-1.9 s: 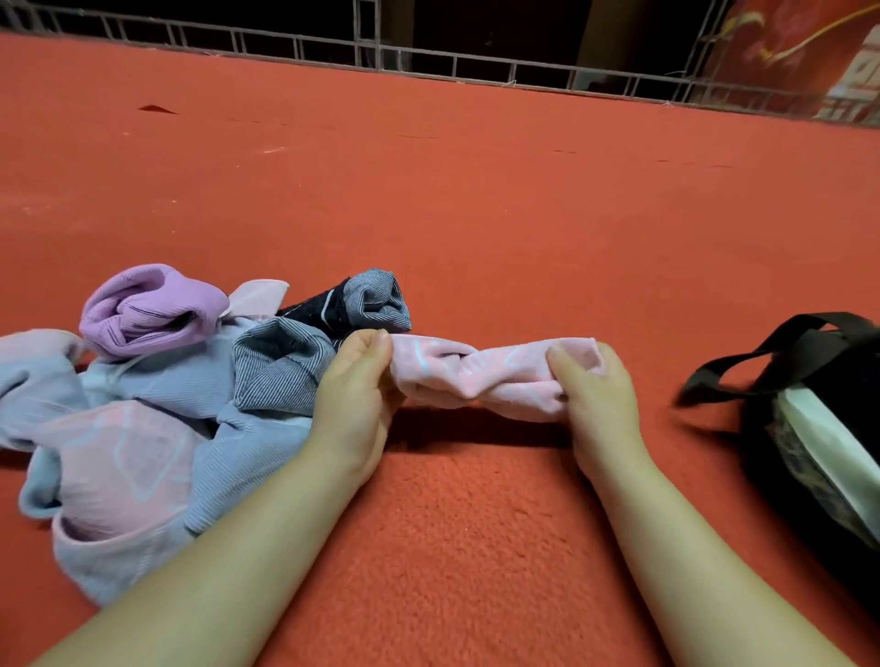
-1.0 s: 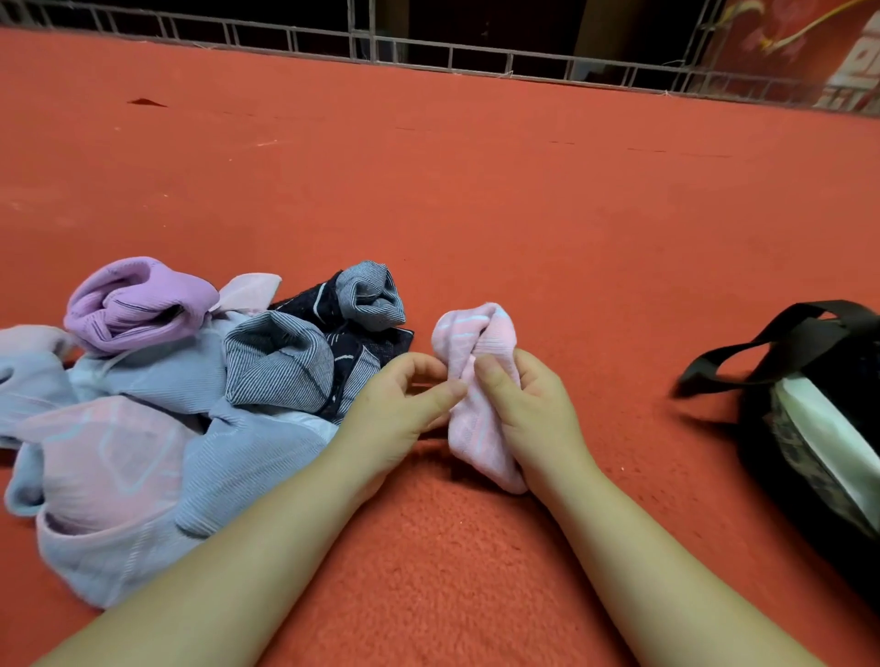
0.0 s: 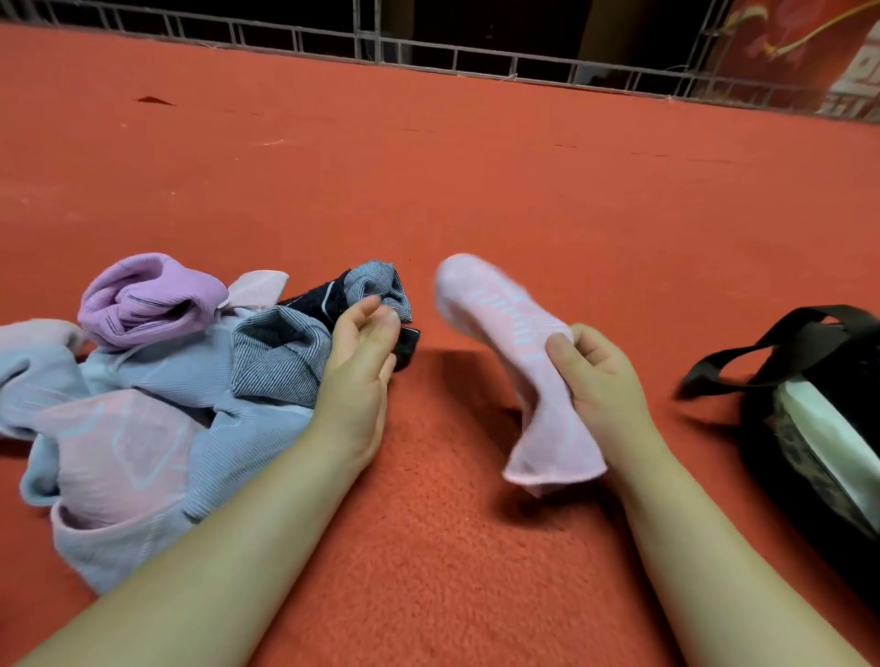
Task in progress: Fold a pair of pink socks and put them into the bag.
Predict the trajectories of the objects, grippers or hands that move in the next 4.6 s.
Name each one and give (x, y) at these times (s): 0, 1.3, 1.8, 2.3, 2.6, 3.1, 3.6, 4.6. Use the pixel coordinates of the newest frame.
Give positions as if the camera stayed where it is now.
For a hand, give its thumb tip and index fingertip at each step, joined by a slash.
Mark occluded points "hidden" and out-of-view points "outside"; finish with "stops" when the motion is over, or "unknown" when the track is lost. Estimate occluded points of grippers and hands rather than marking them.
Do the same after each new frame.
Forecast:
pink patterned socks: (529, 369) (500, 438) (517, 407) (515, 357) (513, 437) (522, 397) (490, 453) (482, 445)
left hand: (405, 309)/(395, 301) (441, 348)/(419, 358) (456, 438)/(439, 334) (388, 315)/(387, 322) (427, 368)/(383, 323) (440, 392)/(415, 341) (462, 394)/(446, 413) (462, 387)/(449, 398)
right hand: (534, 341)/(543, 355) (570, 344)/(590, 364) (616, 323)/(610, 336) (686, 281)/(664, 320) (584, 353)/(621, 351) (637, 324)/(629, 357) (493, 413)/(505, 376) (492, 450)/(520, 454)

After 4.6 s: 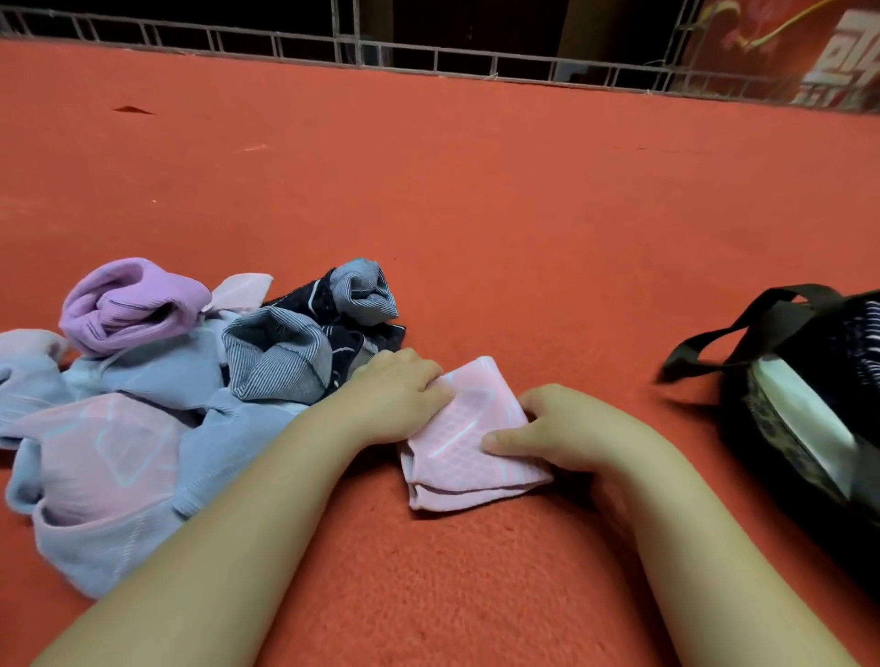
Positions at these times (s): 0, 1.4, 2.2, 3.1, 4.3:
pink patterned socks: (470, 437) (539, 484) (523, 554) outside outside
left hand: (449, 381)/(437, 393) (517, 470)/(498, 460) (476, 540)/(455, 508) outside outside
right hand: (479, 441)/(508, 444) (563, 498)/(582, 484) (539, 526)/(575, 522) outside outside

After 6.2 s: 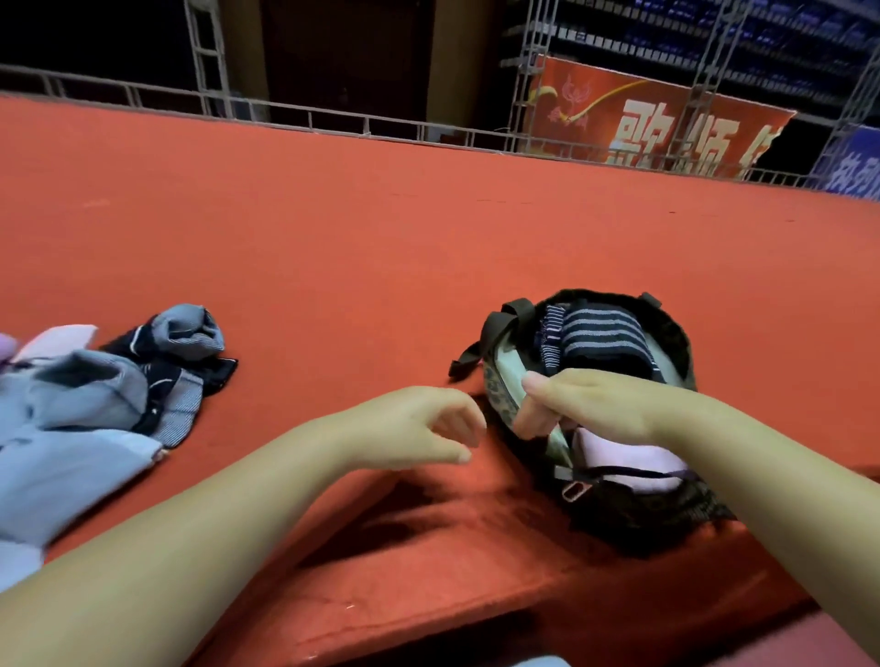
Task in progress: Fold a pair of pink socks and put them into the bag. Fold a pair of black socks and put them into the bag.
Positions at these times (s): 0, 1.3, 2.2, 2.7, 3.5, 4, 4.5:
black socks with white lines: (103, 395) (183, 378) (282, 382) (279, 390) (271, 432) (266, 414) (274, 435)
left hand: (470, 458)/(488, 443) (134, 364)/(138, 357) (243, 372)/(250, 373) (219, 344)/(224, 370) (156, 326)/(197, 360) (212, 353)/(232, 349) (252, 417)/(262, 377)
right hand: (519, 375)/(516, 438) (200, 372)/(204, 375) (276, 358)/(295, 360) (332, 345)/(339, 338) (273, 403)/(279, 410) (268, 413)/(267, 402) (269, 441)/(272, 430)

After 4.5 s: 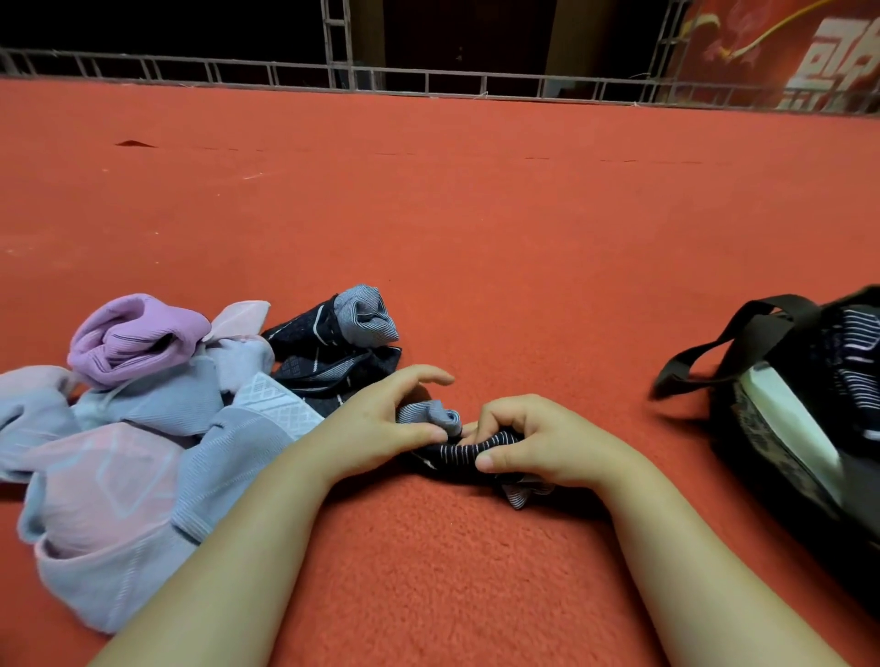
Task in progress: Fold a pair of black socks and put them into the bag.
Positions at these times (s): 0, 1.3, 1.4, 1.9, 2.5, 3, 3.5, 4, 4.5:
black socks with white lines: (461, 448) (472, 389) (470, 387) (476, 408) (496, 366) (485, 353) (494, 364) (481, 425) (475, 436)
left hand: (451, 433)/(461, 384) (441, 376)/(437, 384) (468, 401)/(462, 402) (457, 388)/(443, 414) (415, 336)/(413, 368) (472, 379)/(455, 382) (459, 397)/(457, 380) (362, 326)/(395, 354) (447, 393)/(409, 315)
right hand: (471, 465)/(476, 454) (507, 365)/(505, 364) (503, 362)/(495, 361) (487, 376)/(493, 407) (548, 348)/(525, 348) (502, 362)/(465, 351) (533, 353)/(500, 345) (501, 385)/(470, 372) (514, 358)/(484, 347)

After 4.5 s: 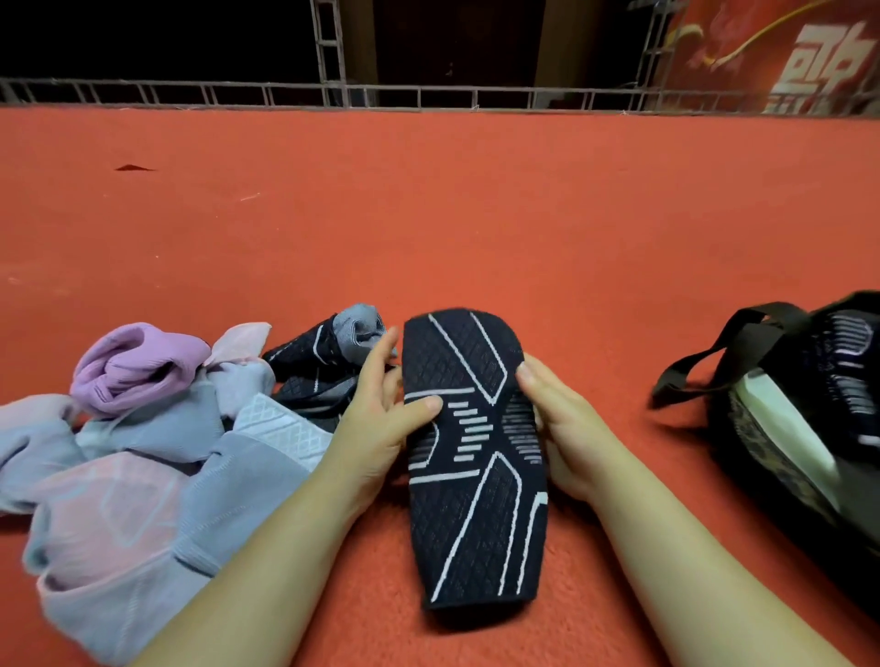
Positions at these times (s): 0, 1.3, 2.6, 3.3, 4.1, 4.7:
black socks with white lines: (474, 447) (483, 493) (498, 509) (488, 530) outside outside
left hand: (445, 405)/(406, 329) (460, 500)/(473, 458) (462, 524)/(450, 534) (465, 499)/(453, 476) outside outside
right hand: (510, 368)/(480, 358) (498, 418)/(516, 403) (507, 479)/(531, 461) (484, 489)/(509, 507) outside outside

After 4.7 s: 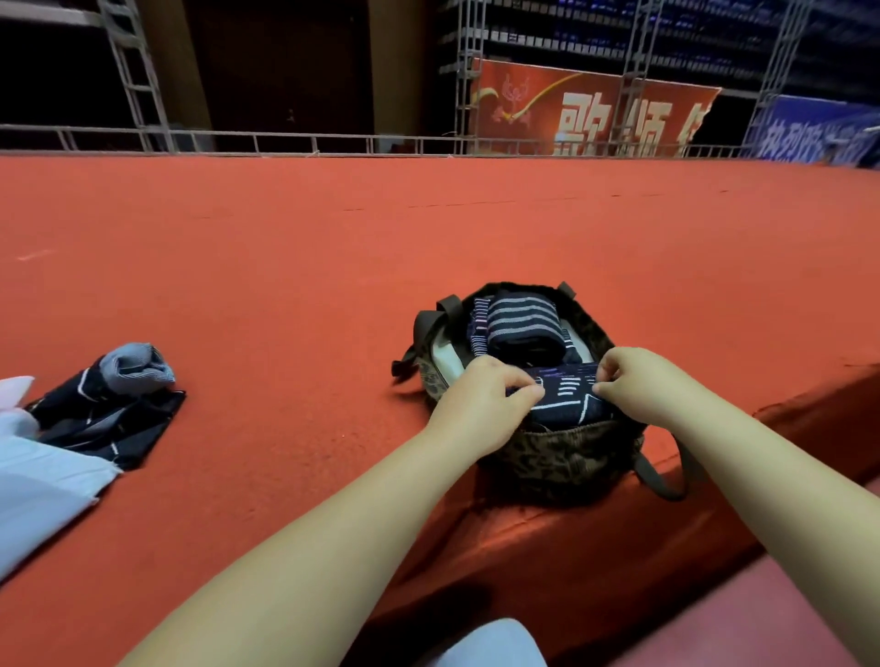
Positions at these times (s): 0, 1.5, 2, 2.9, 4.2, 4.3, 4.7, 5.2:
black diamond-textured socks: (124, 426) (124, 426) (110, 361) (192, 477) (219, 462) (223, 459) (213, 447) (219, 460)
left hand: (540, 383)/(534, 410) (106, 403)/(115, 416) (31, 365)/(25, 346) (153, 471)/(154, 473) (228, 530)/(250, 436) (214, 516)/(236, 427) (205, 477)/(189, 406) (198, 500)/(218, 446)
right hand: (594, 384)/(602, 387) (167, 400)/(170, 399) (141, 275)/(144, 288) (237, 437)/(236, 444) (246, 480)/(234, 457) (261, 448)/(254, 436) (243, 457)/(242, 425) (228, 504)/(226, 459)

